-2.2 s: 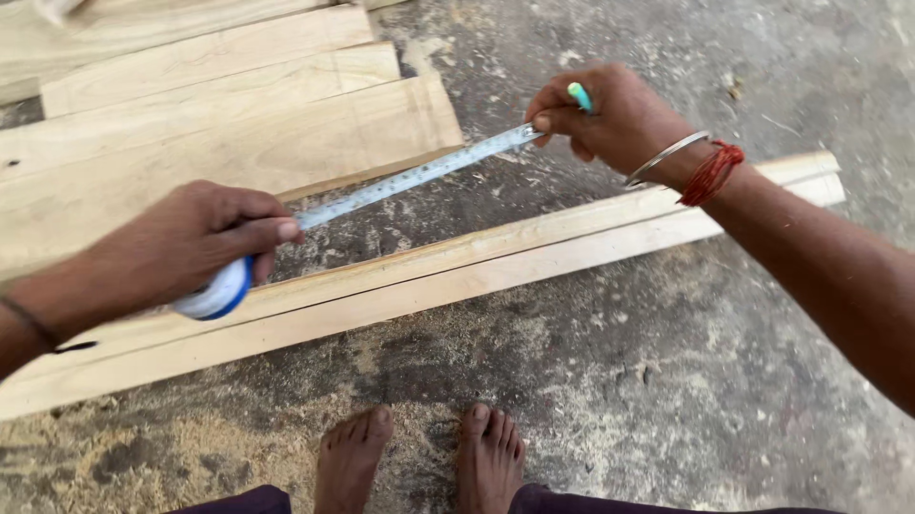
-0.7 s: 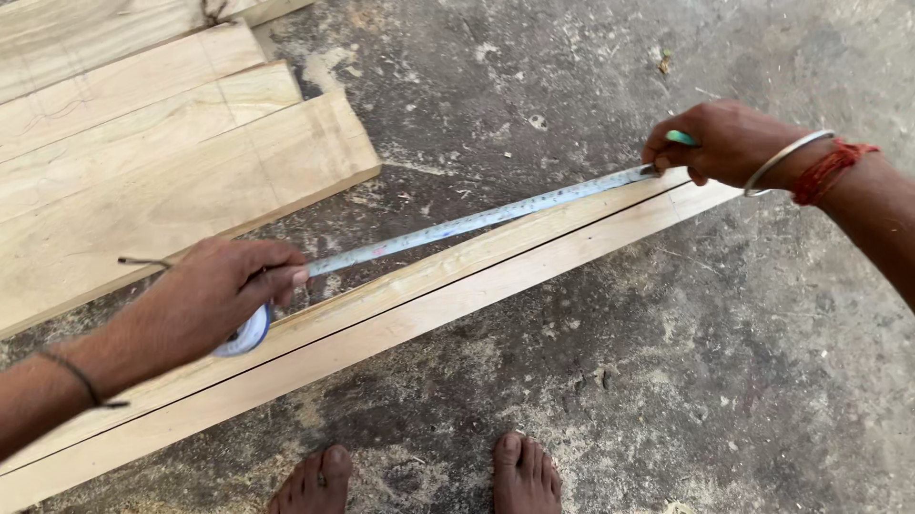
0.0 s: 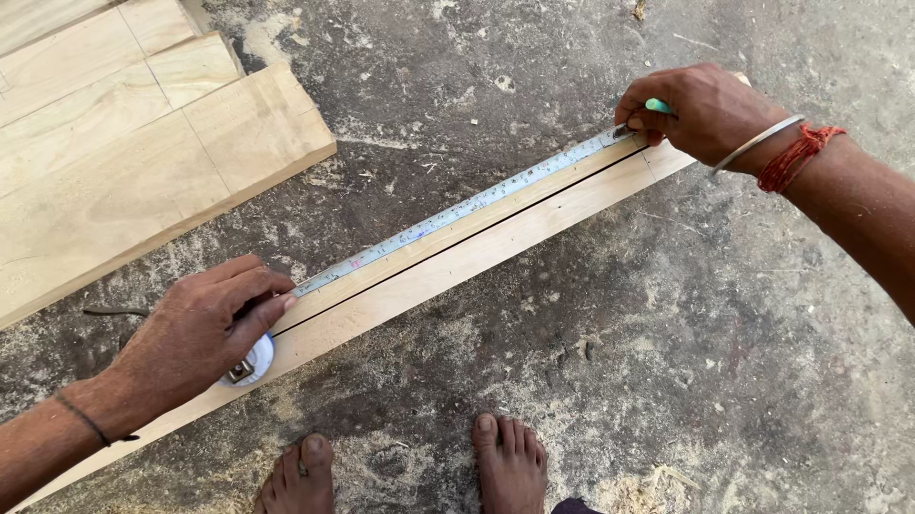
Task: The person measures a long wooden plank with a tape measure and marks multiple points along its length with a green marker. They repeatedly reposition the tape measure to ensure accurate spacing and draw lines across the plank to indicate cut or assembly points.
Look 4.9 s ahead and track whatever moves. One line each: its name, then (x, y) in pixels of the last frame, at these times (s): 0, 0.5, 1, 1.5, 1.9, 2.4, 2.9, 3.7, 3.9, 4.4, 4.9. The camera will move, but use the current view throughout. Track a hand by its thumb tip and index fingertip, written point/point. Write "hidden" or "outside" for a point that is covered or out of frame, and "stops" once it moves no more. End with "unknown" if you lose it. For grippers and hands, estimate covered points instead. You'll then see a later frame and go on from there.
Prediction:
blue and white tape measure: (426, 228) (440, 219) (447, 212) (454, 210) (449, 211) (453, 210) (454, 209) (443, 214) stops
green marker pen: (661, 106) (666, 104) (668, 100) (673, 100) (668, 101) (670, 100) (686, 87) (592, 140) (623, 127) (593, 140) (585, 151)
left hand: (293, 306)/(291, 295) (307, 299)/(302, 294) (320, 291)/(304, 293) (321, 287)/(304, 292) (321, 287)/(314, 283) (328, 279)/(314, 283) (327, 273)/(314, 283) stops
right hand: (637, 123)/(624, 119) (640, 114)/(633, 112) (646, 112)/(635, 108) (649, 110)/(637, 105) (646, 107)/(634, 107) (647, 109)/(635, 106) (658, 94)/(643, 86) (669, 51)/(578, 145) (585, 122)/(580, 140) (567, 133)/(549, 147) (566, 137)/(544, 159)

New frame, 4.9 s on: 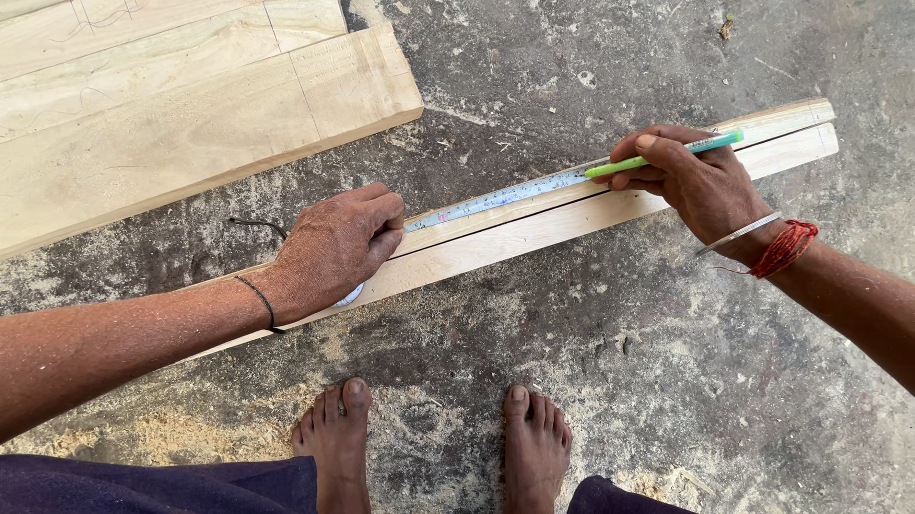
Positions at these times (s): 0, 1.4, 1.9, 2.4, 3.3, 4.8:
green marker pen: (663, 154) (661, 164) (661, 164) (658, 167) (653, 168) (647, 169)
right hand: (650, 138)/(619, 157) (628, 164)/(608, 167) (628, 165)/(607, 168) (625, 169)/(607, 170) (619, 172)/(602, 172) (617, 175)/(598, 174)

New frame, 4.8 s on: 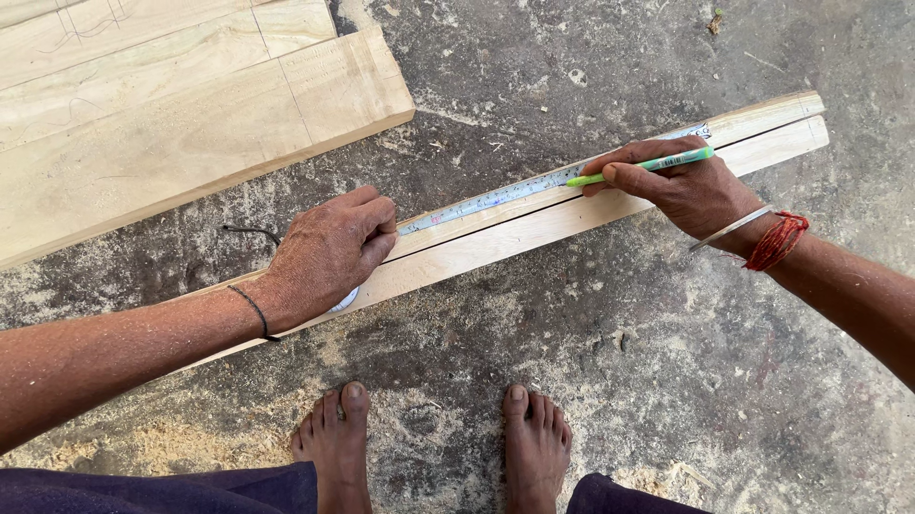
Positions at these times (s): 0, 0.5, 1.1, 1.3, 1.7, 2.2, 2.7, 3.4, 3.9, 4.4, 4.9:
green marker pen: (639, 167) (640, 168) (642, 166) (641, 166) (641, 165) (653, 150) (658, 151) (637, 169) (622, 181) (600, 187) (598, 185)
right hand: (608, 174)/(590, 173) (609, 176)/(589, 173) (610, 175)/(592, 171) (611, 176)/(593, 172) (612, 175)/(593, 172) (637, 135)/(603, 150) (647, 130)/(607, 146) (617, 166)/(588, 165) (597, 182)/(575, 182) (571, 190)/(552, 188) (569, 188)/(546, 190)

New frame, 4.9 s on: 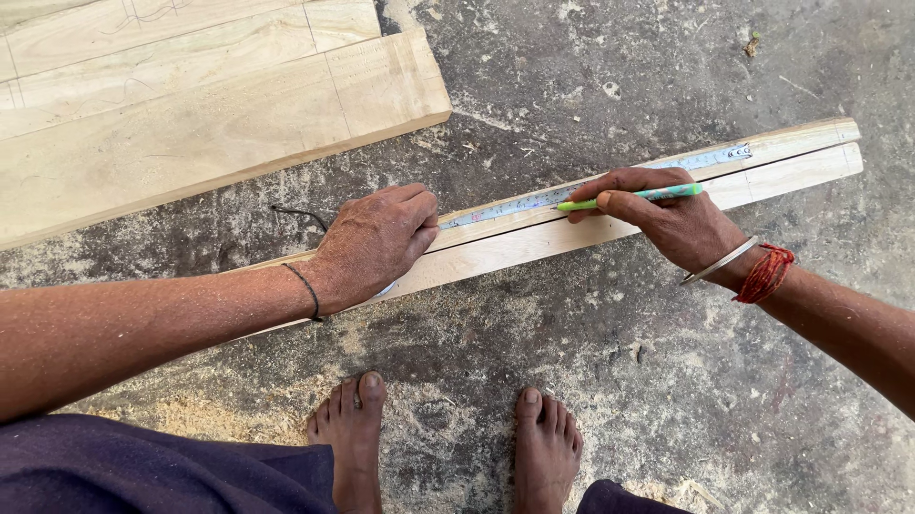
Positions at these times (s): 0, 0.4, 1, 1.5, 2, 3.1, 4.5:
blue and white tape measure: (540, 200) (536, 199) (532, 202) (530, 203) (531, 205) (530, 204) (523, 188)
green marker pen: (629, 197) (620, 198) (610, 201) (608, 202) (609, 200) (609, 198) (716, 139)
left hand: (436, 231)/(420, 233) (438, 230)/(423, 228) (438, 229)/(425, 228) (438, 230)/(425, 230) (440, 232)/(425, 230) (439, 230)/(425, 230) (406, 213)/(393, 222)
right hand: (600, 198)/(576, 199) (594, 200)/(574, 197) (581, 205)/(562, 202) (580, 208)/(562, 204) (578, 207)/(561, 202) (578, 207)/(560, 203) (684, 145)/(681, 141)

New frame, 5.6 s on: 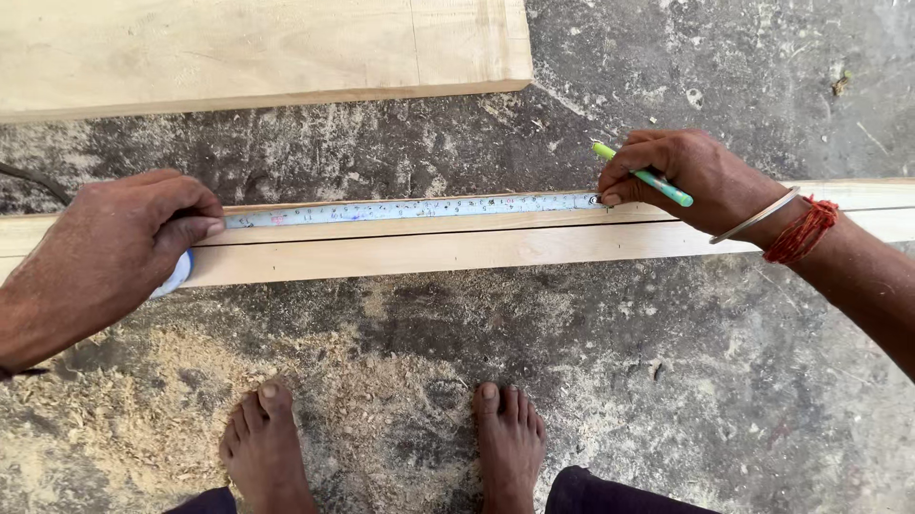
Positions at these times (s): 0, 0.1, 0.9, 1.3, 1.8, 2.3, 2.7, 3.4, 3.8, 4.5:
blue and white tape measure: (386, 211) (391, 206) (427, 201) (442, 197) (446, 195) (446, 193) (446, 195) (448, 194) (450, 194) (437, 197)
green marker pen: (642, 174) (644, 174) (648, 173) (652, 168) (659, 166) (658, 164) (657, 165) (660, 164) (668, 152) (529, 206)
left hand: (210, 226)/(201, 224) (210, 222)/(204, 222) (239, 214)/(228, 212) (256, 215)/(244, 216) (263, 217)/(242, 224) (261, 214)/(243, 215) (259, 217)/(242, 216) (264, 213)/(252, 215) stops
right hand: (612, 195)/(606, 192) (611, 196)/(608, 191) (616, 189)/(612, 185) (621, 186)/(621, 186) (628, 187)/(626, 184) (626, 182)/(625, 179) (627, 183)/(623, 179) (625, 184)/(625, 183) (627, 157)/(623, 154) (494, 205)/(475, 197)

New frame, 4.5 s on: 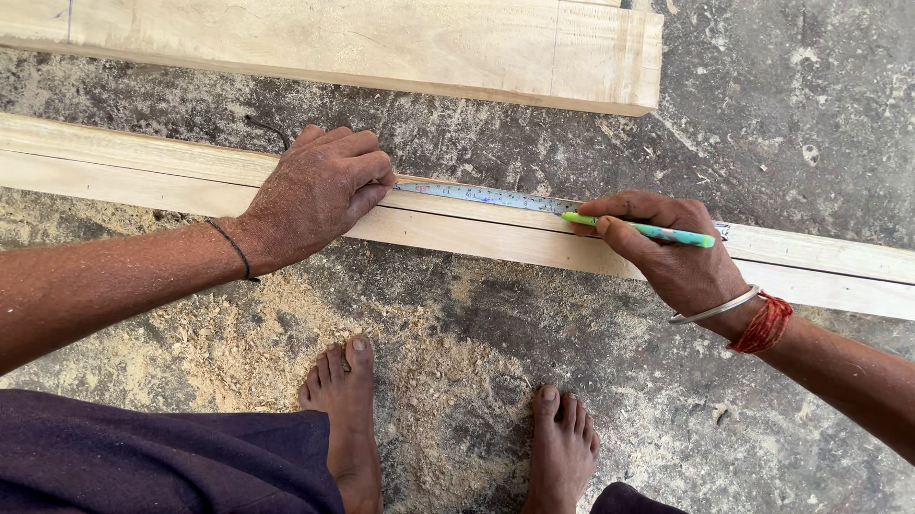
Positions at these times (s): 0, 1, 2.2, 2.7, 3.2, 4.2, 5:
green marker pen: (638, 228) (639, 230) (638, 230) (656, 213) (651, 217) (654, 220) (657, 227)
right hand: (604, 220)/(582, 211) (604, 225)/(584, 212) (604, 227)/(585, 214) (621, 209)/(609, 193) (624, 220)/(611, 200) (626, 225)/(615, 204) (625, 205)/(605, 186)

